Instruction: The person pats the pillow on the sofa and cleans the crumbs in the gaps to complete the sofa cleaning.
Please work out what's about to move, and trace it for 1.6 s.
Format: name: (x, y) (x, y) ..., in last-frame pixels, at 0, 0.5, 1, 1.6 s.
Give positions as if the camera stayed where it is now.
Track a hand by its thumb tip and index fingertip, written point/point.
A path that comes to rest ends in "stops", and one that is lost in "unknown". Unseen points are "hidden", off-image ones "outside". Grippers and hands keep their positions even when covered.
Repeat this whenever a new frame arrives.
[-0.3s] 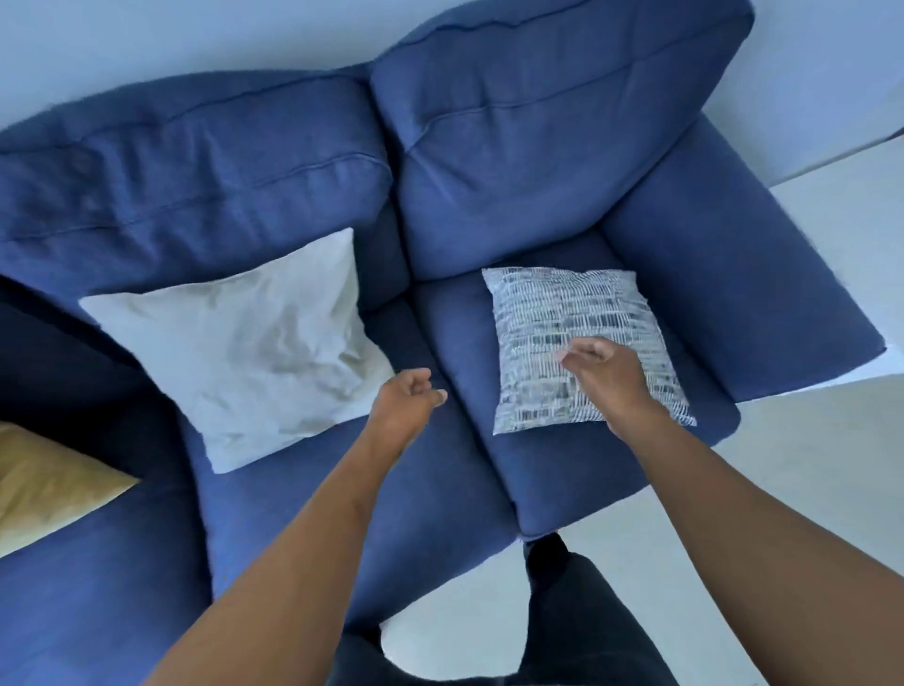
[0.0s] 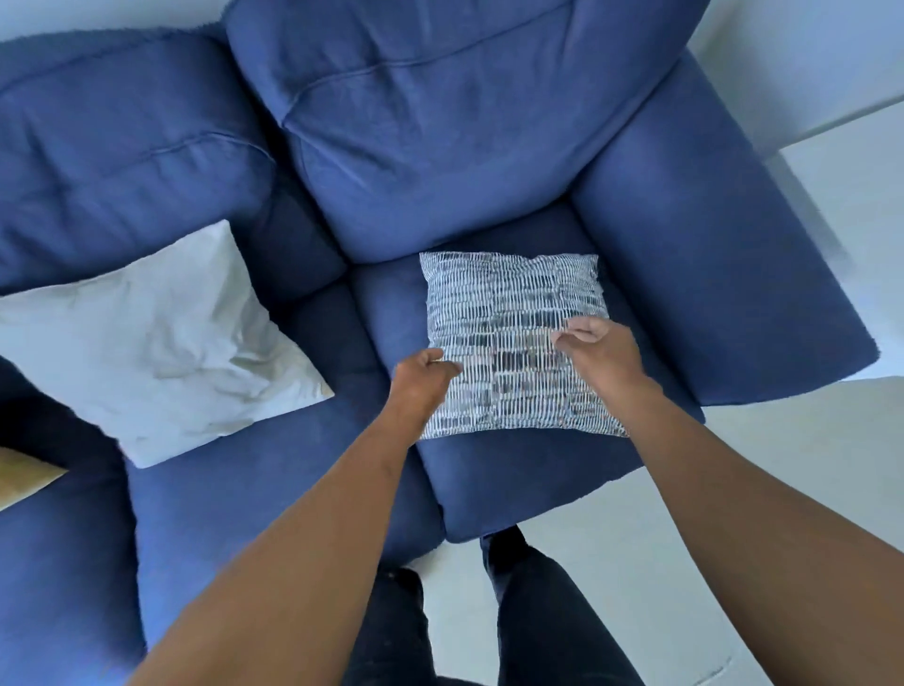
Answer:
gray and white patterned pillow: (517, 342) (518, 342) (519, 195) (503, 197)
left hand: (462, 365)/(447, 357) (464, 314)/(442, 327) (463, 245)/(445, 219) (462, 234)/(433, 225)
right hand: (551, 336)/(568, 326) (568, 308)/(611, 319) (579, 225)/(591, 200) (565, 215)/(567, 191)

